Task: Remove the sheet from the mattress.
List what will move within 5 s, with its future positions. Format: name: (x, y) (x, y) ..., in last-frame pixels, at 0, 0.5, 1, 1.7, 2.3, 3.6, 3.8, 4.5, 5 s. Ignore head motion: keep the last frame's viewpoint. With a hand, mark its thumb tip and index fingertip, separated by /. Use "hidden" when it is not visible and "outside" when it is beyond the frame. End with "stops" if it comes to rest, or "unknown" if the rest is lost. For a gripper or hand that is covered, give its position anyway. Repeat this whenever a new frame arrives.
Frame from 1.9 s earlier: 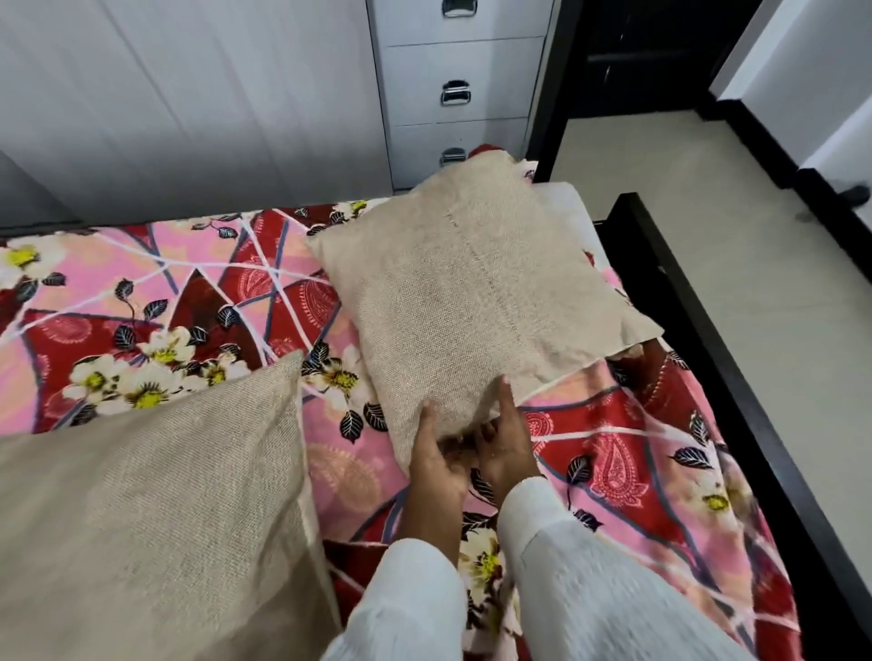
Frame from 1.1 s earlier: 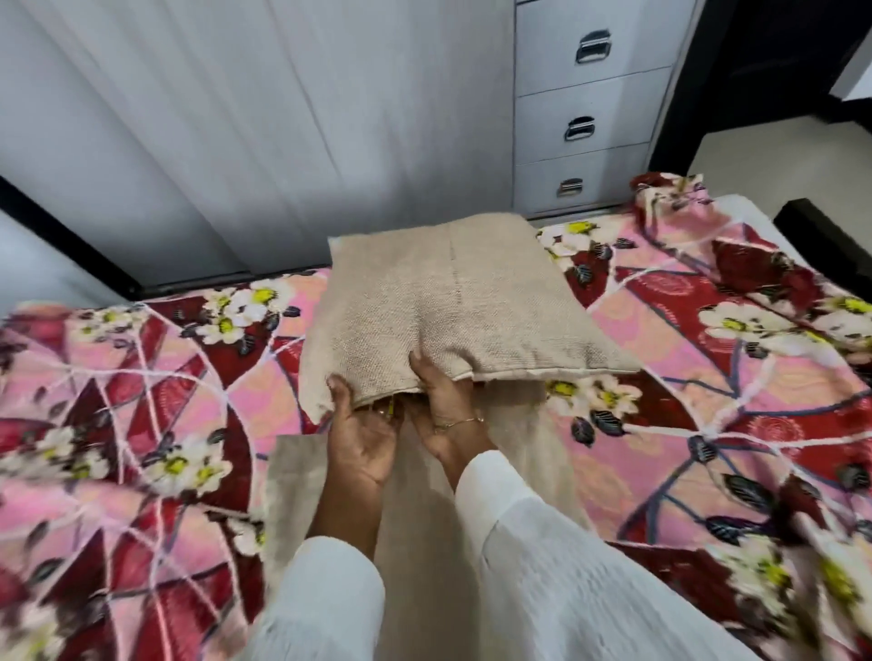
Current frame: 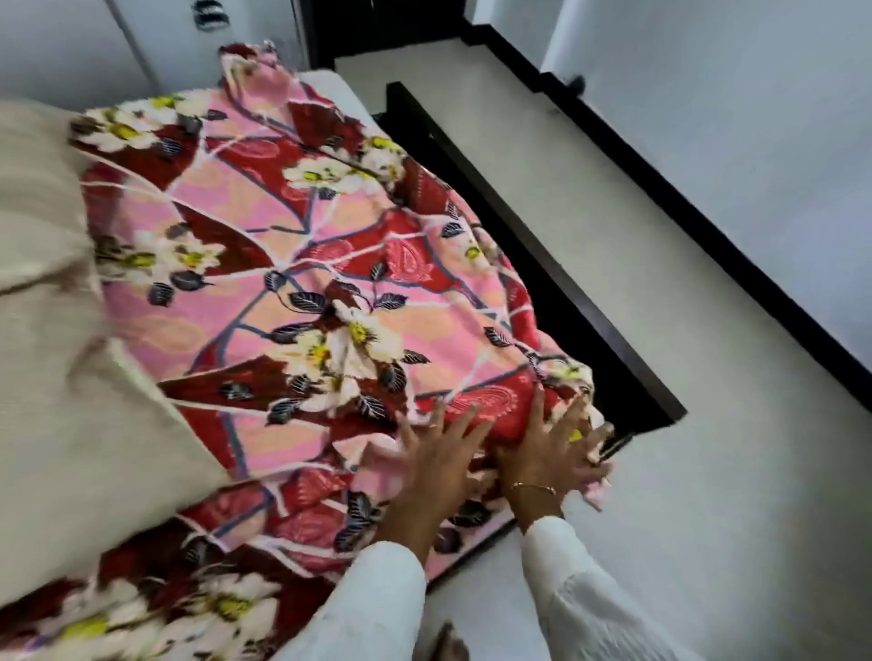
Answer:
beige pillow: (75, 436) (75, 436) (75, 436) (75, 436) (75, 436) (75, 436) (75, 436) (8, 452) outside
pink and red floral sheet: (320, 348) (292, 309) (203, 260) (188, 178) (154, 158) (161, 271) (161, 313) (35, 543) (35, 543)
left hand: (479, 467)/(484, 411) (276, 390)/(278, 385) (226, 321)/(229, 318) (88, 180)/(52, 142) (96, 203)/(65, 175) (93, 286)/(104, 280) (39, 369)/(56, 359) outside outside
right hand: (500, 437)/(540, 385) (304, 402)/(294, 375) (282, 329)/(278, 308) (140, 193)/(210, 182) (116, 116)/(196, 125) (92, 266)/(115, 261) (89, 366)/(99, 355) (4, 530)/(4, 543) outside

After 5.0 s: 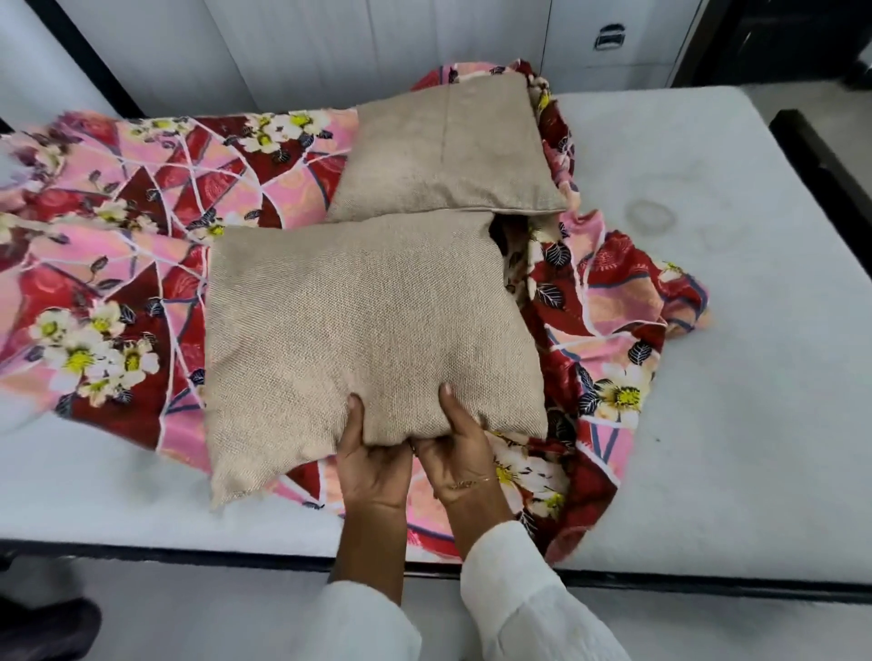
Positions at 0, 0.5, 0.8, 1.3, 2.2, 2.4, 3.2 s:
beige pillow: (447, 150) (447, 150) (447, 150) (447, 150) (447, 150) (447, 150) (502, 102)
beige pillow: (368, 334) (546, 240) (762, 337) (755, 389) (794, 393) stops
pink and red floral sheet: (177, 286) (177, 286) (177, 286) (177, 286) (238, 218) (283, 327) (283, 327)
left hand: (370, 397)/(388, 371) (601, 343)/(599, 312) outside (682, 457)/(676, 449) (373, 312)/(362, 323) (402, 248)/(410, 255) (514, 77)/(515, 86)
right hand: (432, 381)/(412, 368) (705, 332)/(659, 300) outside outside/(756, 439) (411, 305)/(412, 306) (429, 232)/(427, 234) (531, 111)/(521, 108)

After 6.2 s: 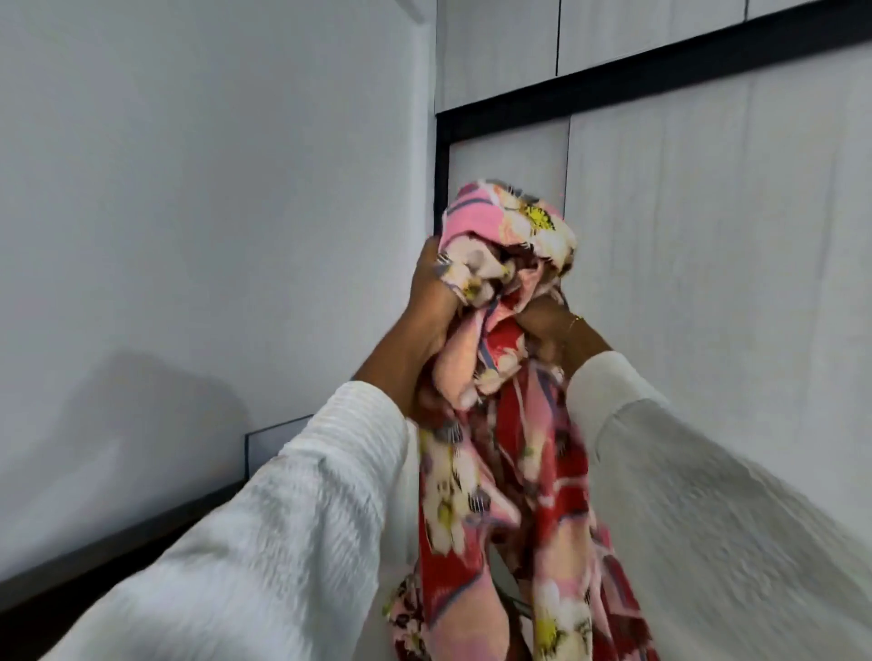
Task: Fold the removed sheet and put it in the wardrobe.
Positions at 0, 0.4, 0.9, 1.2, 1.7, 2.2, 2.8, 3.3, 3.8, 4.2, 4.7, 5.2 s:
pink and red floral sheet: (501, 436) (475, 497) (492, 522) (524, 518) (508, 558) (511, 583) (499, 596) (494, 516) (459, 584) (469, 631) (498, 651) outside
left hand: (472, 241)/(477, 246) (454, 341)/(457, 328) (520, 392)/(498, 369) (473, 410)/(482, 428) (531, 376)/(519, 346) (413, 456)/(407, 450) (468, 441)/(467, 436) (454, 305)/(448, 317) (358, 518)/(358, 500) (372, 481)/(369, 467) (277, 492)/(288, 492) (335, 479)/(326, 457)
right hand: (495, 303)/(492, 297) (552, 338)/(498, 360) (545, 359)/(543, 369) (593, 358)/(594, 367) (535, 379)/(531, 396) (599, 402)/(608, 388) (523, 406)/(503, 397) (561, 383)/(573, 364) (552, 396)/(540, 394) (448, 524)/(462, 464) (526, 463)/(515, 473) (502, 529)/(509, 482)

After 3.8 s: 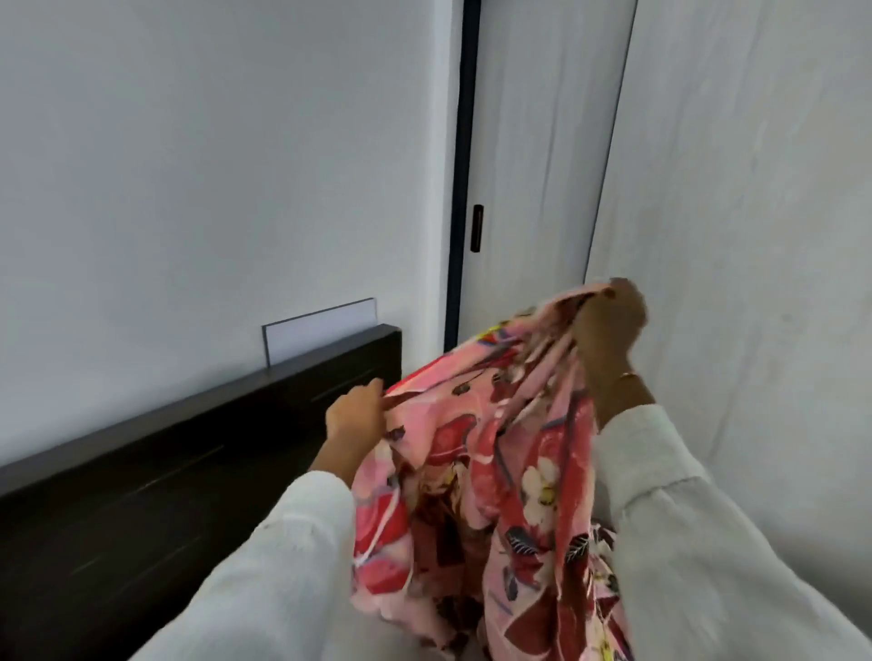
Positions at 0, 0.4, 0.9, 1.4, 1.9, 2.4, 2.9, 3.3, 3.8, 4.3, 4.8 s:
pink and red floral sheet: (484, 477) (494, 521) (524, 541) (553, 568) (564, 547) (535, 563) (511, 504) (544, 565) (529, 503) (526, 579) (492, 524)
left hand: (379, 410)/(378, 394) (394, 375)/(390, 361) (289, 383)/(301, 384) (353, 372)/(342, 349) (517, 323)/(526, 329) (510, 301)/(487, 309) (387, 230)/(374, 247) (546, 410)/(536, 387) (377, 242)/(377, 235) (510, 442)/(511, 393) (425, 332)/(427, 339)
right hand: (607, 288)/(591, 287) (477, 422)/(492, 361) (569, 363)/(554, 373) (536, 429)/(545, 382) (603, 392)/(592, 397) (574, 416)/(579, 390) (605, 498)/(587, 500) (567, 359)/(549, 355) (640, 493)/(633, 493) (552, 399)/(548, 426) (596, 452)/(593, 450)

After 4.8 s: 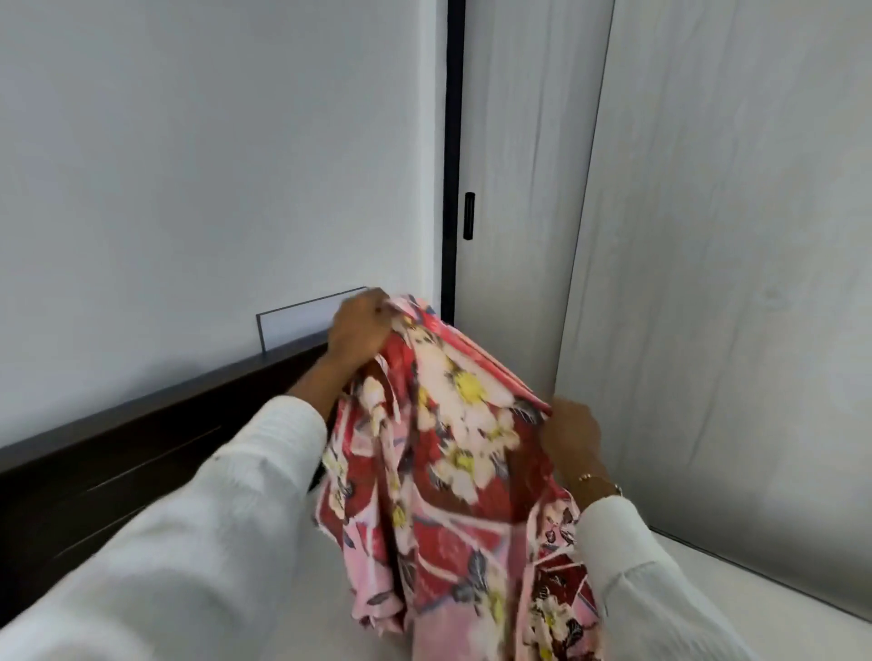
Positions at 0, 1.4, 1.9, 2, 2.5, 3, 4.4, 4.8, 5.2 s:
pink and red floral sheet: (450, 484) (473, 495) (469, 473) (470, 490) (468, 489) (472, 493) (440, 550) (449, 565) (446, 578)
left hand: (386, 309)/(389, 316) (445, 305)/(459, 311) (415, 296)/(406, 262) (474, 346)/(476, 291) (447, 276)/(452, 288) (420, 280)/(421, 298) (434, 364)/(437, 396) (426, 398)/(434, 419) (422, 420)/(438, 437)
right hand: (550, 418)/(550, 418) (504, 359)/(506, 374) (575, 342)/(573, 357) (538, 331)/(540, 345) (542, 403)/(543, 412) (660, 388)/(657, 388) (506, 407)/(499, 416) (449, 413)/(447, 411) (437, 421)/(441, 422)

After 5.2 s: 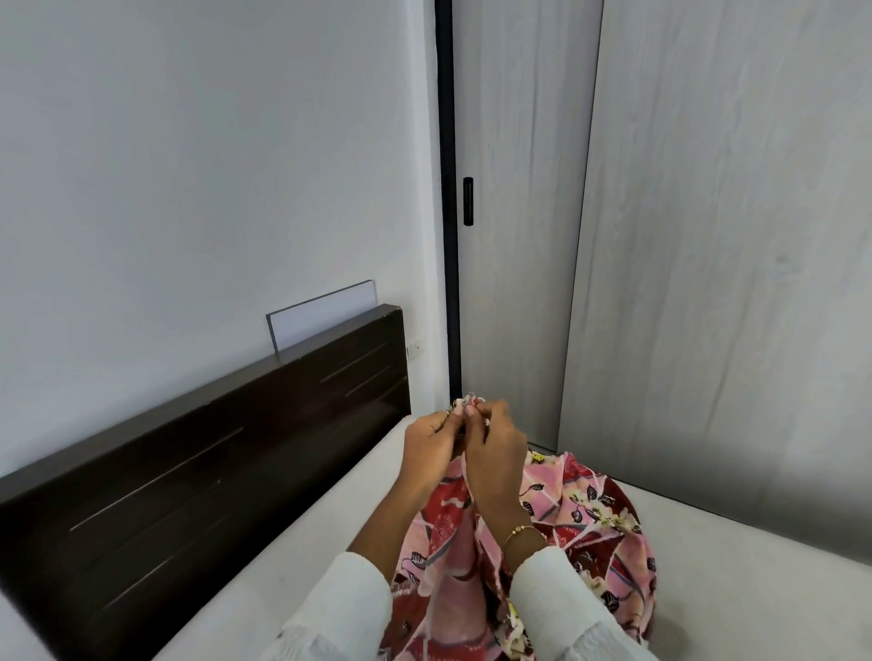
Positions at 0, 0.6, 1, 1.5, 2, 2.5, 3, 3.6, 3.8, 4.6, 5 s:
pink and red floral sheet: (497, 559) (483, 552) (448, 507) (500, 525) (473, 515) (484, 524) (483, 531) (488, 539) (490, 545) (496, 544) (488, 545)
left hand: (457, 405)/(474, 421) (404, 372)/(424, 378) (333, 289)/(351, 295) (307, 348)/(332, 353) (241, 327)/(272, 325) (270, 358)/(296, 370) (293, 401)/(308, 414) (309, 426)/(321, 428) (269, 420)/(291, 420) (237, 421)/(265, 418) (239, 444)/(261, 451)
right hand: (473, 405)/(475, 406) (433, 420)/(430, 403) (373, 367)/(373, 348) (291, 449)/(335, 396) (353, 401)/(354, 395) (332, 405)/(328, 408) (336, 419)/(333, 424) (318, 434)/(329, 466) (323, 461)/(318, 471) (364, 499)/(356, 502) (335, 524)/(329, 526)

